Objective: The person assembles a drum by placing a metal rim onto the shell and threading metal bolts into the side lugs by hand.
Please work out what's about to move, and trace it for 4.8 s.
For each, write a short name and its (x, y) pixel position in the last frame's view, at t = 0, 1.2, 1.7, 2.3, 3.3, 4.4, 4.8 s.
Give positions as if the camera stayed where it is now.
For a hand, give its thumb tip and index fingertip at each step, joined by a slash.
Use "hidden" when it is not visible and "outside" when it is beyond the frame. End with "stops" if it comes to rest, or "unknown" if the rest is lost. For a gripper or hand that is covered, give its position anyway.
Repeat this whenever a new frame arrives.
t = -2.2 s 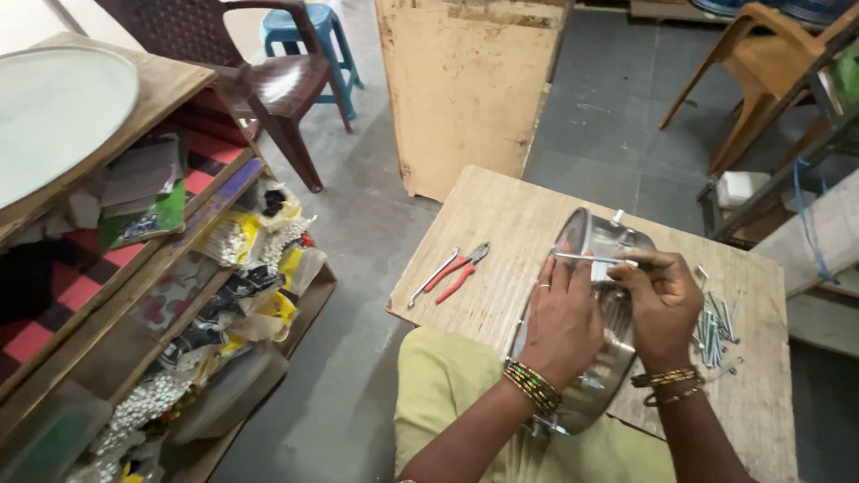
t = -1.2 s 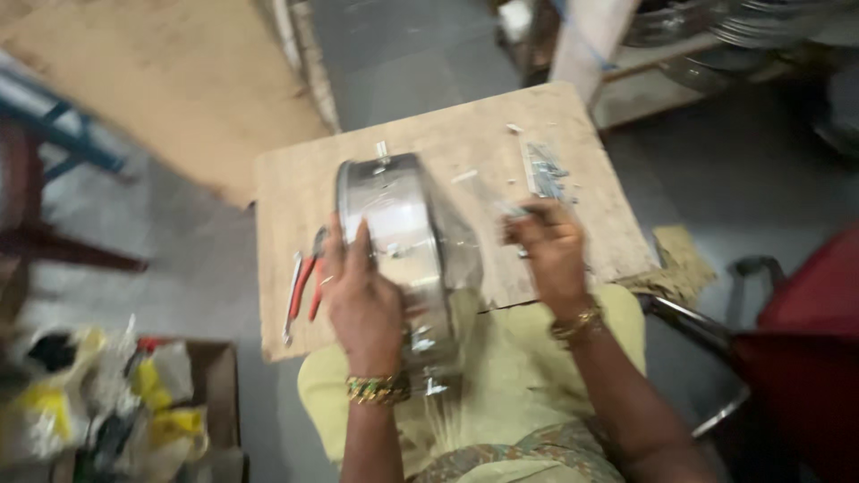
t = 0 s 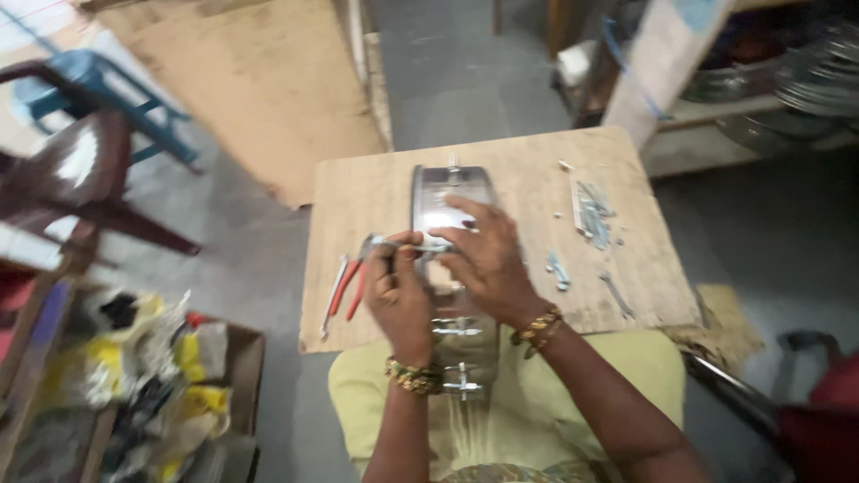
steel drum: (456, 275) (460, 279) (450, 287) (447, 285) (448, 288) (438, 294) (440, 295)
metal hook bolt: (413, 246) (396, 249) (411, 243) (419, 242) (416, 242) (416, 249) (414, 251)
left hand: (406, 250)/(409, 240) (382, 249)/(380, 243) (398, 242)/(395, 234) (400, 239)/(406, 238) (379, 238)/(401, 237) (394, 249)/(385, 248) (389, 249)/(384, 251)
right hand: (438, 261)/(439, 238) (448, 254)/(455, 239) (449, 249)/(454, 236) (454, 239)/(462, 227) (439, 247)/(442, 237) stops

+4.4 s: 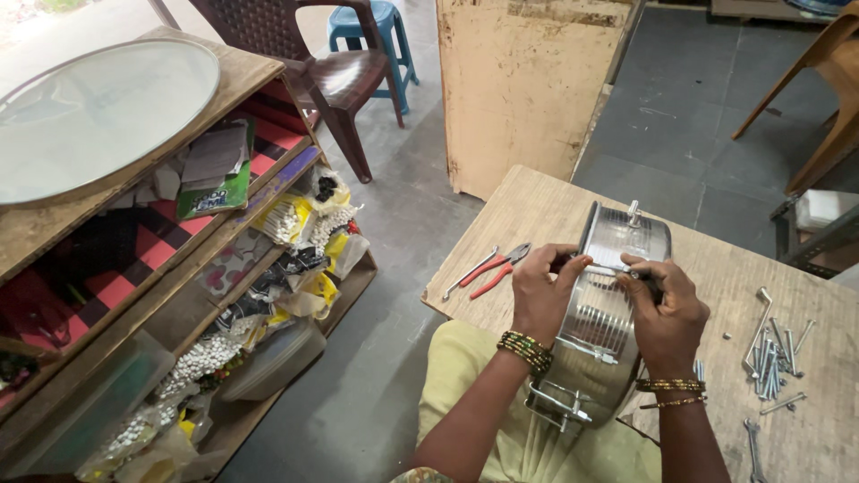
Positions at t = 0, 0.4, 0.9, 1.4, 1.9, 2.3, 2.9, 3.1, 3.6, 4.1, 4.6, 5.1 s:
steel drum: (601, 315) (600, 317) (613, 308) (620, 308) stops
metal hook bolt: (604, 267) (599, 269) (603, 259) (621, 267) (620, 271) (624, 270) (618, 269) (616, 270) (614, 269) (618, 270) (618, 270) (626, 280)
left hand: (586, 256)/(576, 251) (578, 254)/(568, 255) (583, 272)/(569, 242) (596, 279)/(580, 246) (596, 286)/(579, 249) (599, 287)/(583, 247) (598, 284)/(577, 245) (596, 284)/(574, 247) (590, 288)/(569, 249) (596, 288)/(576, 246) (598, 292)/(575, 247) (604, 301)/(586, 257)
right hand: (622, 274)/(633, 267) (619, 277)/(629, 269) (680, 273)/(683, 261) (654, 281)/(668, 267) (657, 279)/(661, 274) (664, 273)/(667, 277) (653, 275)/(660, 273) (648, 282)/(663, 273) (648, 280)/(656, 275) (653, 279)/(660, 274) (656, 283)/(658, 276) (668, 269)/(708, 233)

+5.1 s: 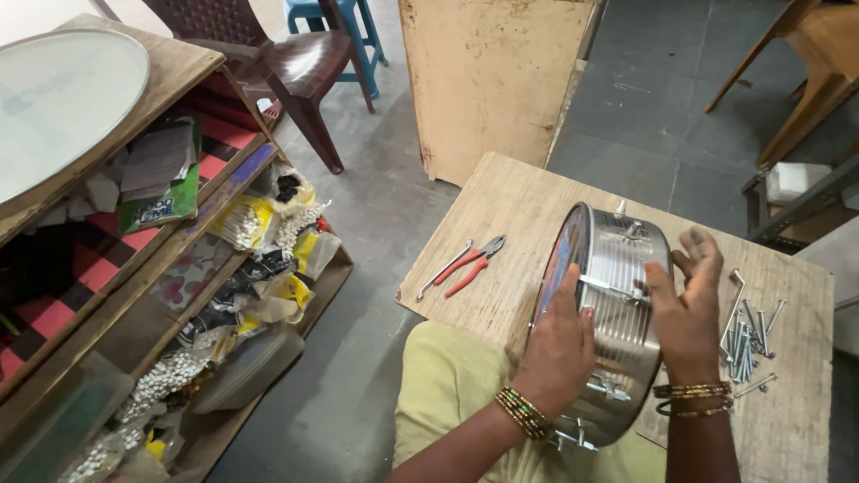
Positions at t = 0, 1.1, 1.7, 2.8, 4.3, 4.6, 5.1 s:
right hand: (655, 273)/(696, 232) (662, 284)/(717, 240) (660, 297)/(660, 285) (652, 301)/(656, 291) (640, 306)/(646, 296) (640, 306)/(647, 290) (645, 301)/(651, 287)

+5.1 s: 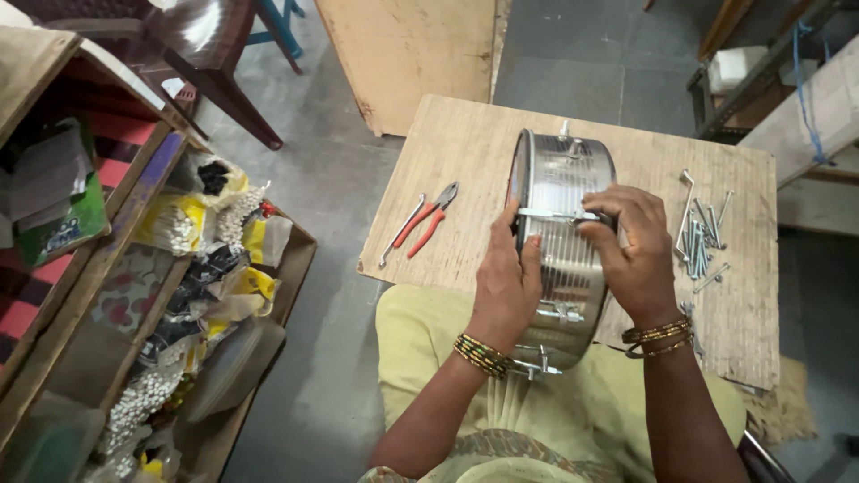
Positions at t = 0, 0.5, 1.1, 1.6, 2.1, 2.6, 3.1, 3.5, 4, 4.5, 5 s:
steel drum: (560, 250) (563, 252) (559, 244) (560, 245) (550, 249) (553, 254) (549, 270) (548, 274) (538, 276) (543, 268) (521, 262)
metal hook bolt: (552, 215) (553, 211) (548, 188) (548, 188) (540, 217) (544, 229) (559, 249) (550, 261) stops
left hand: (533, 239)/(513, 198) (532, 236)/(512, 197) (526, 211)/(505, 177) (529, 214)/(508, 181) (520, 243)/(496, 203) (525, 256)/(503, 217) (532, 208)/(494, 179) (525, 201)/(507, 173) (504, 223)/(490, 190) (493, 257)/(479, 211) (493, 272)/(475, 228)
right hand: (584, 224)/(588, 209) (586, 219)/(590, 203) (568, 293)/(569, 282) (575, 287)/(573, 280) (579, 237)/(587, 215) (579, 237)/(579, 224) (575, 257)/(578, 240) (582, 269)/(583, 255) (571, 311)/(556, 312) (578, 288)/(558, 290) (581, 284)/(563, 285)

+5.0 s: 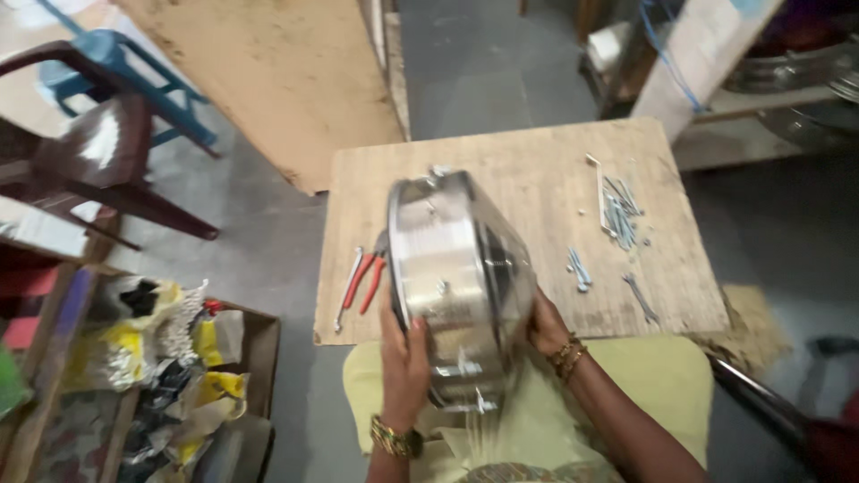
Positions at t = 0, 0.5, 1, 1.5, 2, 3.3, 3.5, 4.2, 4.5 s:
steel drum: (459, 288) (471, 258) (455, 250) (455, 254) (456, 271) (456, 287) (457, 287) (463, 278) (460, 273)
metal hook bolt: hidden hidden hidden (588, 271) (570, 254) (428, 242) (431, 252) (453, 256) (432, 259)
left hand: (418, 318)/(389, 280) (432, 243)/(410, 207) (409, 229)/(388, 196) (407, 242)/(383, 212) (419, 259)/(392, 224) (458, 281)/(421, 245) (458, 282)/(405, 242) (443, 287)/(407, 246) (420, 290)/(386, 251)
right hand: (530, 285)/(515, 292) (499, 371)/(495, 368) (590, 290)/(591, 283) (601, 276)/(603, 270) (578, 231)/(577, 211) (427, 253)/(426, 238) (430, 257)/(429, 248) (562, 233)/(555, 214) (598, 270)/(598, 262)

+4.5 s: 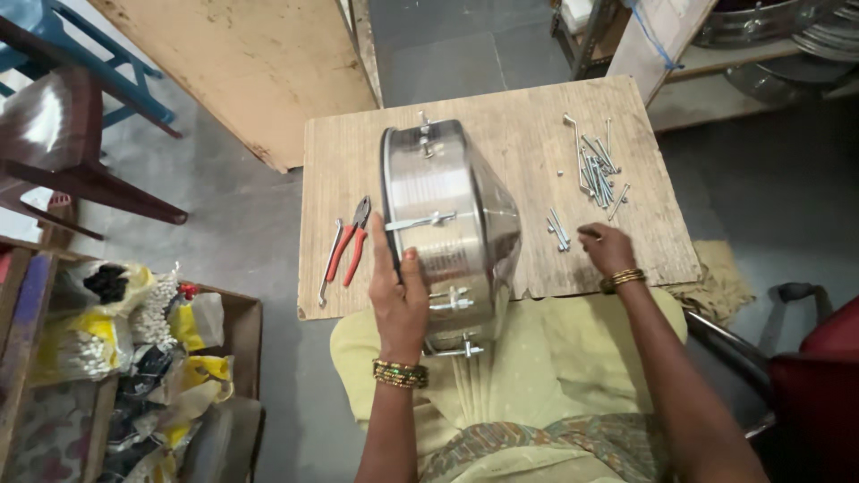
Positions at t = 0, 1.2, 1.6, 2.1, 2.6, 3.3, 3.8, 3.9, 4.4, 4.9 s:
steel drum: (447, 235) (452, 237) (447, 241) (446, 241) (446, 242) (437, 248) stops
metal hook bolt: (419, 221) (426, 217) (430, 219) (436, 219) (438, 219) (427, 222) stops
right hand: (580, 233)/(579, 226) (528, 215)/(521, 197) (474, 217)/(468, 199) (480, 218)/(475, 199) (479, 220)/(474, 202) (467, 209)/(468, 203) (459, 219)/(464, 205) (458, 218)/(465, 204) (456, 223)/(468, 207) (460, 214)/(466, 203)

